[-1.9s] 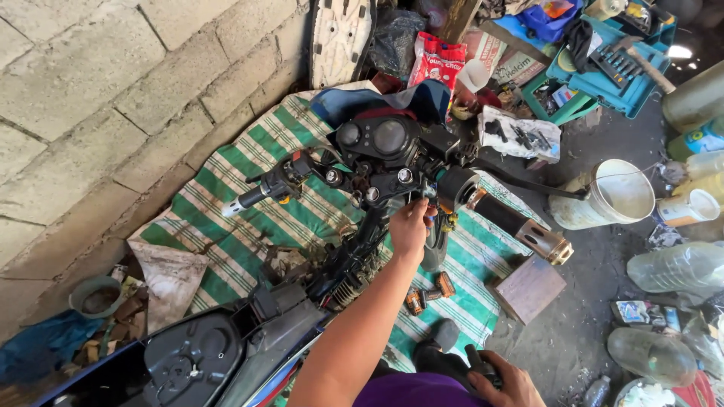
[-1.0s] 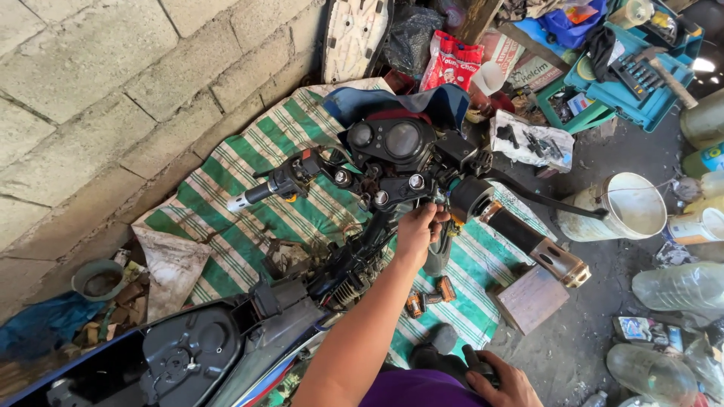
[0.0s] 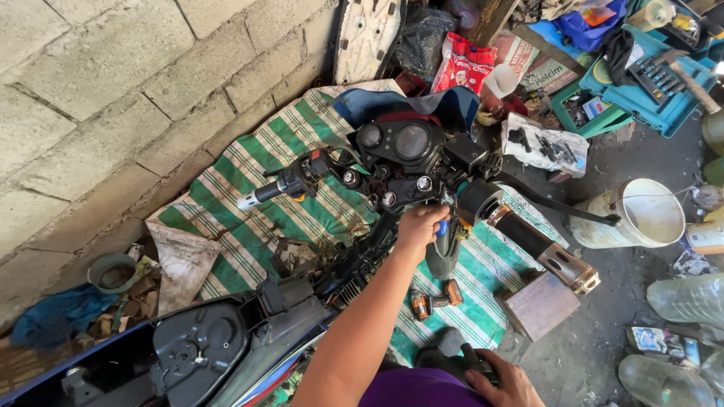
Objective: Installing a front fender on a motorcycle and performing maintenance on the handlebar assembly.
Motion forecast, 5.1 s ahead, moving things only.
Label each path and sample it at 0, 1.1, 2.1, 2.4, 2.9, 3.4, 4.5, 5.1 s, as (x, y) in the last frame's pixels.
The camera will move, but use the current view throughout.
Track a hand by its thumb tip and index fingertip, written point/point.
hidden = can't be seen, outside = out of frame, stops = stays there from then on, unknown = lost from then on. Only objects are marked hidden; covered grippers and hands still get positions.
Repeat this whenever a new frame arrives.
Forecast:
black long-handled ratchet wrench: (482, 366) (499, 276) (470, 307) (484, 340) (475, 341) (475, 343) (464, 331) (465, 329)
left hand: (446, 206)/(446, 213) (428, 208)/(438, 219) (442, 204)/(452, 207) (450, 203)/(449, 209) (441, 202)/(451, 208) (448, 203)/(445, 207) (448, 201)/(444, 204) (437, 199)/(453, 204)
right hand: (466, 368)/(467, 355) (430, 275)/(445, 248) (456, 313)/(470, 301) (469, 344)/(486, 338) (462, 348)/(479, 342) (463, 351)/(480, 341) (452, 340)/(467, 324) (452, 338)/(468, 322)

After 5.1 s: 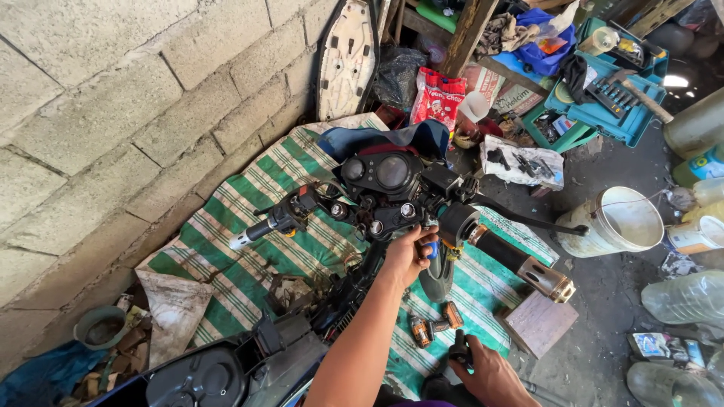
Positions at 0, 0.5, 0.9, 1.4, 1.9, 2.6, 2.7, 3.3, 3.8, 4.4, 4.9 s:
black long-handled ratchet wrench: (462, 353) (504, 337) (503, 338) (504, 339) (506, 340) (508, 345) stops
right hand: (449, 363)/(464, 345) (435, 328)/(447, 303) (433, 330)/(445, 304) (436, 331)/(448, 304) (437, 330)/(448, 306) (439, 332)/(451, 305) (438, 333)/(451, 303) (438, 334)/(450, 304) (439, 334)/(450, 304) (435, 336)/(448, 302) (432, 338)/(447, 302)

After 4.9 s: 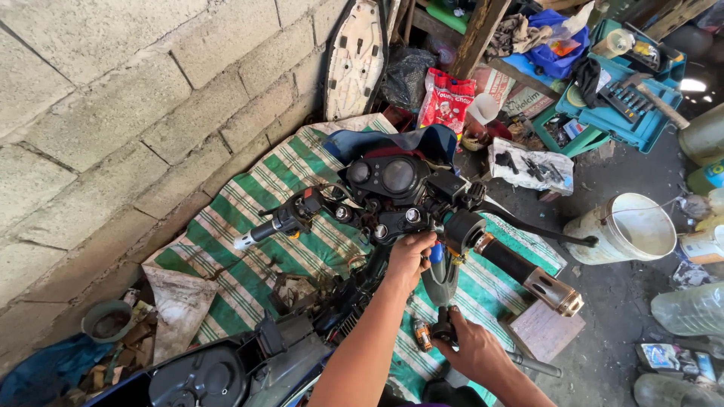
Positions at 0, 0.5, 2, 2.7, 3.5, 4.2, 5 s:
black long-handled ratchet wrench: (510, 356) (510, 358) (510, 358) (488, 352) (488, 344) stops
left hand: (435, 235)/(436, 237) (428, 232)/(439, 235) (428, 232)/(434, 234) (342, 238)/(346, 231) (340, 229)/(341, 223) (340, 231)/(346, 230) (337, 227)/(346, 232)
right hand: (434, 344)/(451, 308) (434, 348)/(450, 310) (434, 349)/(448, 314) (416, 350)/(428, 322) (418, 342)/(430, 320) (416, 341)/(428, 312) (415, 344)/(424, 317)

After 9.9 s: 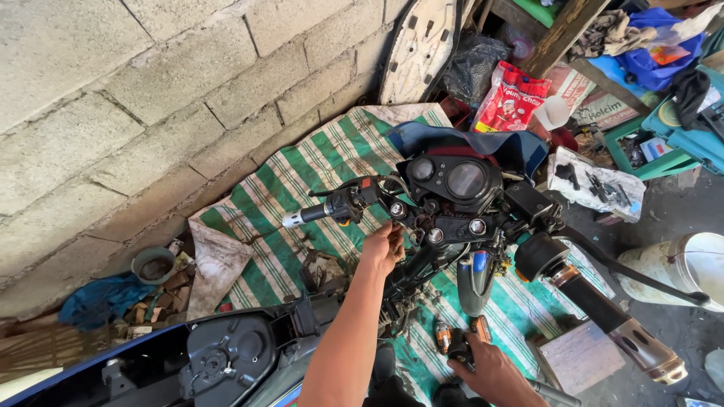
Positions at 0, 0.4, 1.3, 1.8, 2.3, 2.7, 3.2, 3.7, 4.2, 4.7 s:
black long-handled ratchet wrench: (528, 382) (529, 383) (531, 385) (530, 383) (528, 379) (527, 382) (526, 368) (546, 328) (562, 293) (481, 268)
left hand: (390, 221)/(397, 226) (392, 225)/(396, 224) (385, 218)/(398, 225) (389, 223)/(393, 224) (387, 221)/(396, 227) (390, 223)/(399, 226) (390, 223)/(397, 228) (389, 223)/(398, 228) (413, 263)/(416, 263) (448, 271)/(448, 271)
right hand: (450, 363)/(465, 336) (450, 364)/(466, 333) (449, 364)/(464, 340) (450, 362)/(467, 338) (449, 360)/(466, 331) (449, 360)/(465, 333) (451, 347)/(468, 323) (475, 307)/(492, 276) (486, 288)/(497, 256) (468, 282)/(491, 257)

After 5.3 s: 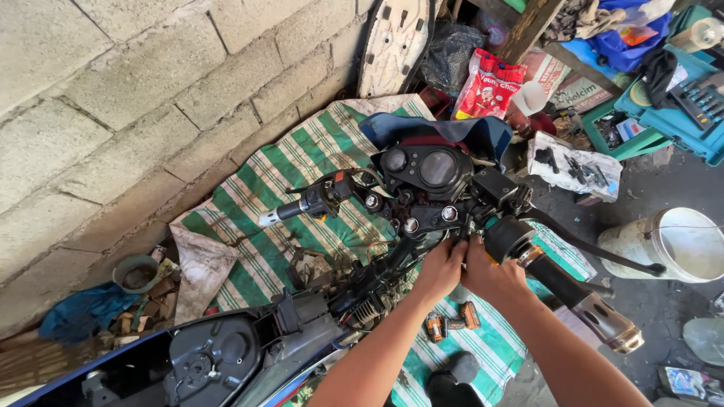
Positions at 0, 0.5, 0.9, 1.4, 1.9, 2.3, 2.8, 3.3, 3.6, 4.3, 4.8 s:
black long-handled ratchet wrench: (566, 279) (486, 270) (550, 270) (500, 257) (546, 260) (526, 263) (474, 288) (407, 262) (409, 259) (385, 255) (418, 249)
left hand: (467, 256)/(462, 249) (469, 242)/(457, 254) (463, 237)/(471, 247) (447, 236)/(445, 244) (463, 229)/(469, 239) (464, 233)/(457, 237) (432, 254)/(432, 266) (358, 217)/(362, 223) (361, 216)/(363, 221) (359, 217)/(363, 220) (367, 212)/(369, 219)
right hand: (458, 264)/(474, 245) (479, 274)/(487, 270) (562, 279)/(565, 268) (498, 266)/(500, 257) (554, 274)/(557, 252) (525, 273)/(517, 258) (506, 312)/(503, 293) (431, 282)/(428, 265) (434, 281)/(432, 263) (386, 260)/(384, 239) (454, 265)/(452, 252)

